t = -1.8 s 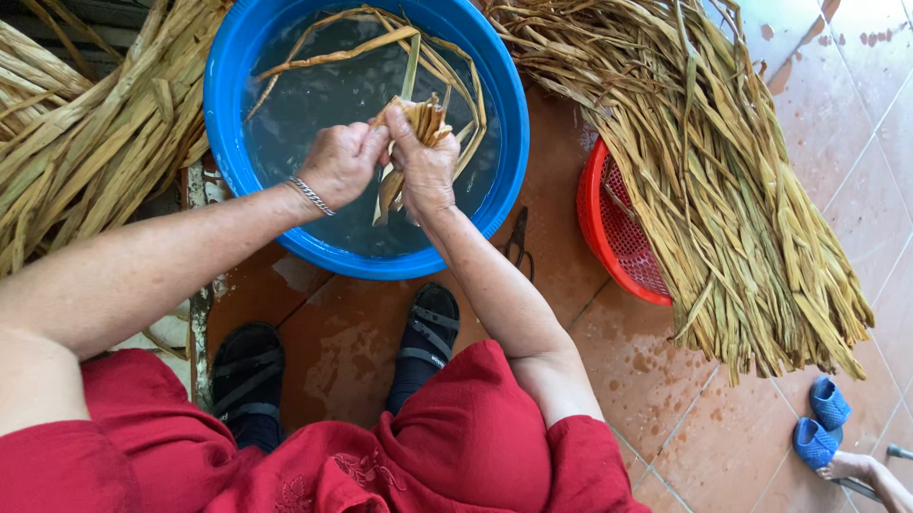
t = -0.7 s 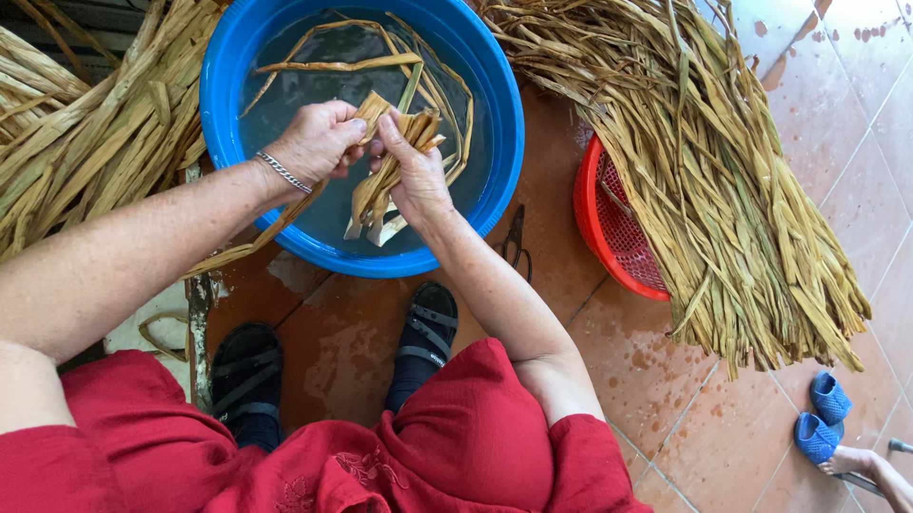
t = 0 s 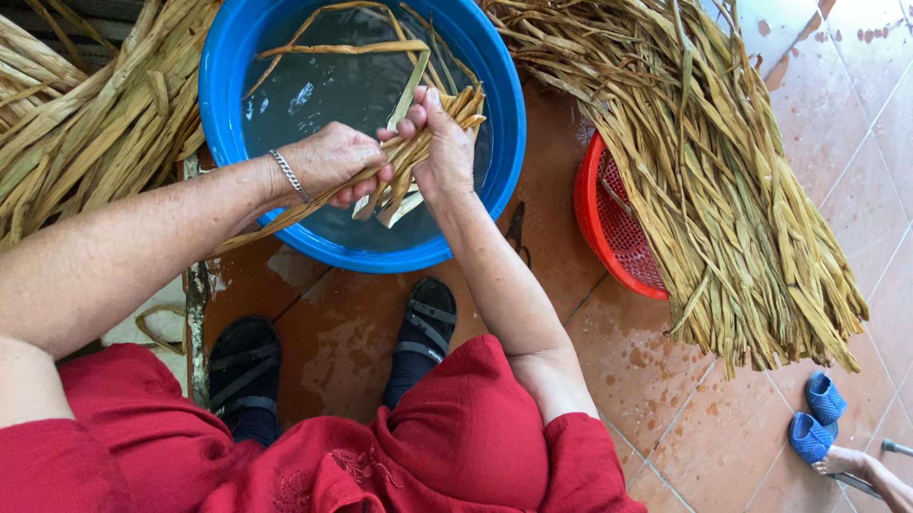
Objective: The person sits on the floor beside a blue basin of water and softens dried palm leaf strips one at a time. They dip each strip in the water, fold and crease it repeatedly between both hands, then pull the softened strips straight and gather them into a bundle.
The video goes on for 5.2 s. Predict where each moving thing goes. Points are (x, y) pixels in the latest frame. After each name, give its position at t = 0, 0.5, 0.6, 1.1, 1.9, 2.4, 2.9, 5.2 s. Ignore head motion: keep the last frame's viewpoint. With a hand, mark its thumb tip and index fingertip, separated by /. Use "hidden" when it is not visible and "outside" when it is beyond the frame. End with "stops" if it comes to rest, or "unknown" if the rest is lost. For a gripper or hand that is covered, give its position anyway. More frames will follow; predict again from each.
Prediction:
bundle of palm leaf strips: (421, 140) (457, 138) (459, 139) (498, 138) (416, 139) (393, 137) (415, 119) (456, 112)
left hand: (383, 158)/(384, 178) (365, 172)/(360, 193) (362, 175)/(356, 196) (333, 171)/(330, 193) (336, 140)/(329, 142) (359, 148)/(354, 169) (332, 155)/(332, 176) (136, 97)/(131, 72)
right hand: (433, 89)/(417, 93) (486, 68)/(475, 77) (508, 69)/(494, 75) (576, 79)/(561, 77) (386, 138)/(383, 129) (372, 134)/(386, 135) (399, 110)/(416, 108) (436, 103)/(436, 101)

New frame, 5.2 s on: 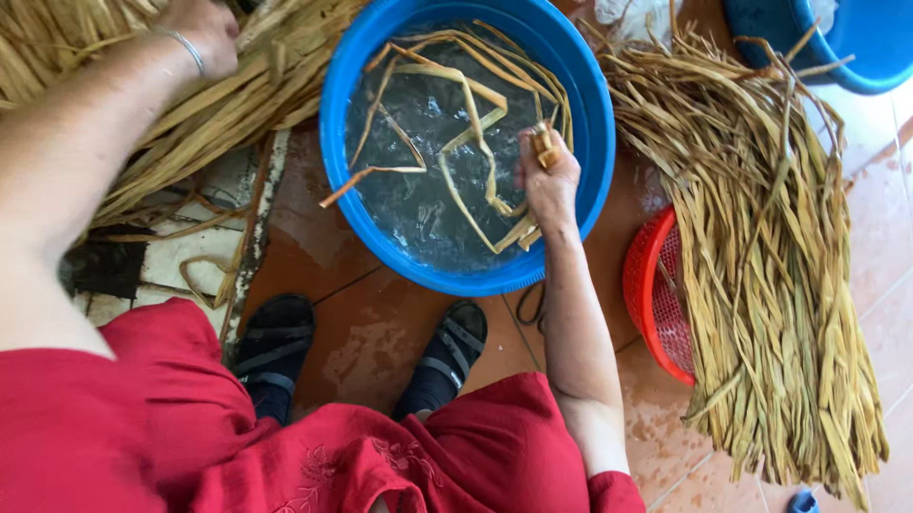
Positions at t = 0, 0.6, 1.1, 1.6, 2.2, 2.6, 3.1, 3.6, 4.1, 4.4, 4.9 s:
bundle of palm leaf strips: (539, 154) (531, 169) (516, 154) (528, 169) (518, 154) (555, 132) (571, 129) (616, 136) (622, 188) (555, 159) (475, 198)
dried palm leaf strip: hidden outside (426, 124) (385, 172) (467, 162) (452, 171) (454, 172) (445, 180) (447, 169) (448, 141) (397, 205)
dried palm leaf strip: hidden hidden hidden (430, 98) (391, 114) stops
left hand: (245, 60)/(247, 36) (243, 3)/(242, 10) (389, 142)/(396, 140) (398, 106)/(390, 77) (471, 163)/(458, 189) (440, 178)/(430, 204) (421, 185)/(414, 212) (362, 206)/(345, 229) (254, 182)/(234, 207) (336, 174)/(343, 173) (383, 173)/(379, 168)
right hand: (523, 140)/(523, 138) (501, 152)/(497, 153) (495, 128)/(489, 107) (511, 139)/(502, 139) (506, 132)/(500, 141) (542, 120)/(554, 133) (577, 120)/(587, 128) (618, 122)/(622, 136) (664, 144)/(659, 154) (575, 140)/(584, 134) (448, 202)/(443, 187)

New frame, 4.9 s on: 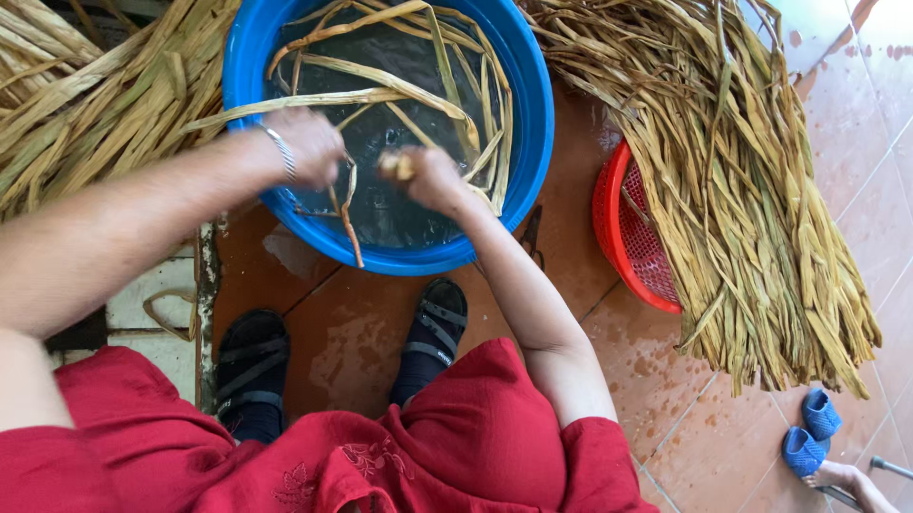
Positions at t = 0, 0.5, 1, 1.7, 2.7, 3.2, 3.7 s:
bundle of palm leaf strips: (428, 168) (464, 137) (428, 127) (472, 91) (565, 127) (431, 188) (465, 126)
dried palm leaf strip: (300, 101) (338, 104) (326, 202) (390, 145) (410, 101) (354, 177) hidden
left hand: (326, 162)/(321, 158) (318, 105)/(317, 105) (378, 129)/(381, 134) (379, 139)/(377, 169) (245, 109)/(236, 116) (314, 191)/(317, 177) (437, 156)/(427, 113)
right hand: (401, 178)/(393, 164) (443, 103)/(442, 102) (403, 108)/(397, 105) (468, 74)/(466, 78) (602, 81)/(604, 81) (402, 193)/(394, 179) (443, 99)/(450, 82)

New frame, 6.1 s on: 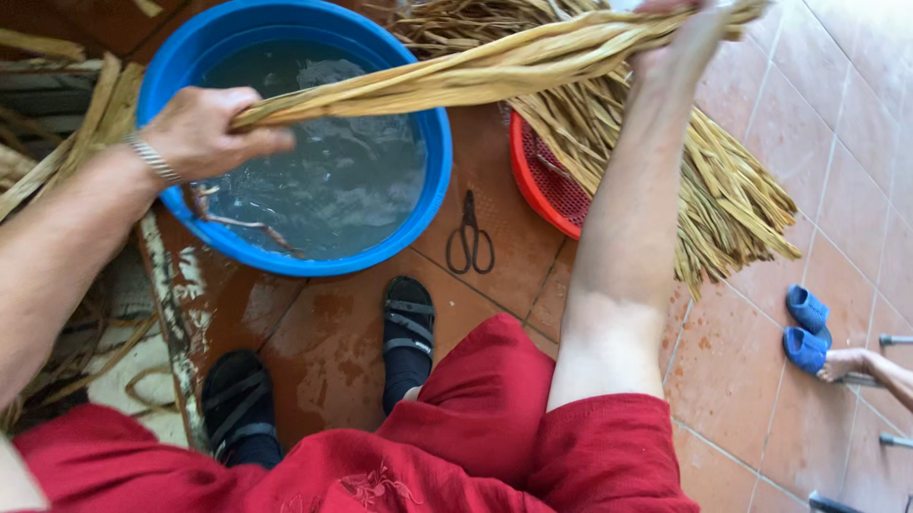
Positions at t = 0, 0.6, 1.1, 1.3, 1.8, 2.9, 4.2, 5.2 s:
bundle of palm leaf strips: (478, 71) (427, 170) (662, 188) (675, 215) (664, 240) (572, 108) stops
dried palm leaf strip: hidden hidden hidden hidden hidden (15, 177) (106, 114) (332, 159)
left hand: (286, 149)/(258, 142) (239, 109)/(245, 103) (471, 81)/(476, 74) (301, 185)/(315, 176) (177, 237)/(183, 225) outside (131, 81)/(121, 57) (323, 164)/(330, 188)
right hand: outside (580, 176)/(571, 170) (728, 259)/(720, 256) (729, 267)/(712, 264) (674, 277)/(683, 292) (633, 180)/(638, 180) (304, 169)/(298, 161) (393, 48)/(381, 59)

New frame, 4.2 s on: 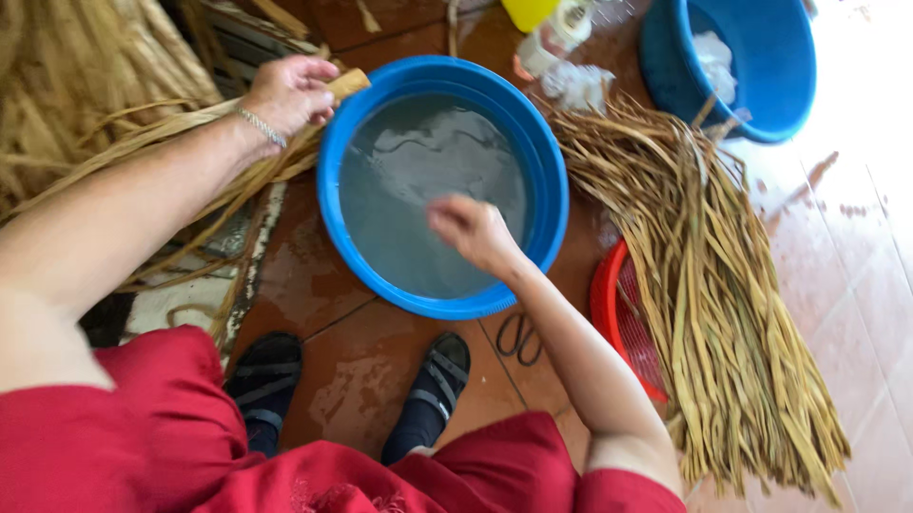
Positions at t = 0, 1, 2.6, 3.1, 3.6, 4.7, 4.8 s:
dried palm leaf strip: (307, 107) (452, 218) (411, 282) (425, 284) (372, 250) (405, 270) (407, 268)
dried palm leaf strip: hidden hidden hidden hidden hidden (392, 155) (410, 184)
left hand: (340, 93)/(343, 72) (448, 223)/(443, 244) unknown
right hand: (432, 220)/(428, 210) (545, 154)/(530, 157) (483, 201)/(471, 204) (499, 171)/(487, 169) (481, 206)/(473, 208) (478, 168)/(472, 159) (475, 168)/(471, 161)

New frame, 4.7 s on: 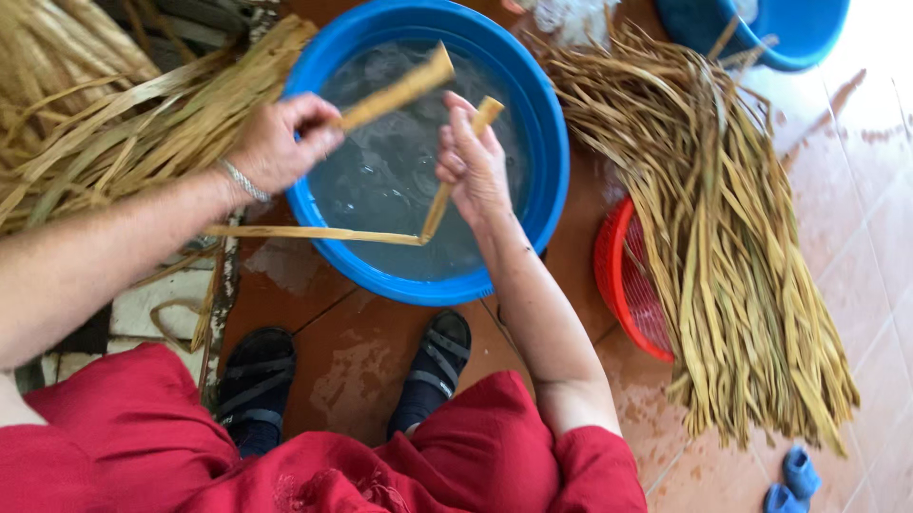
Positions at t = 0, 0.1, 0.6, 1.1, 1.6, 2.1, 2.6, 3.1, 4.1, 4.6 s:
dried palm leaf strip: (392, 238) (393, 237) (402, 240) (390, 257) (385, 239) (438, 203) (417, 190) (371, 216) (422, 232) (378, 234)
dried palm leaf strip: (364, 110) (386, 143) (443, 132) (454, 132) (455, 146) (457, 182) (465, 201) (441, 192) (390, 184) (366, 140)
left hand: (337, 135)/(334, 122) (363, 164)/(359, 150) (446, 134)/(440, 154) (457, 139)/(448, 163) (445, 156)/(441, 185) (410, 203)/(400, 225) (356, 228)/(345, 231) (260, 195)/(256, 196) (328, 218)/(339, 218) (149, 122)/(129, 96)
right hand: (462, 117)/(455, 106) (458, 118)/(454, 109) (460, 129)/(446, 107) (476, 126)/(443, 111) (496, 103)/(475, 104) (574, 134)/(563, 133) (636, 170)/(632, 165) (706, 205)/(690, 190) (456, 164)/(448, 152) (543, 128)/(526, 149)

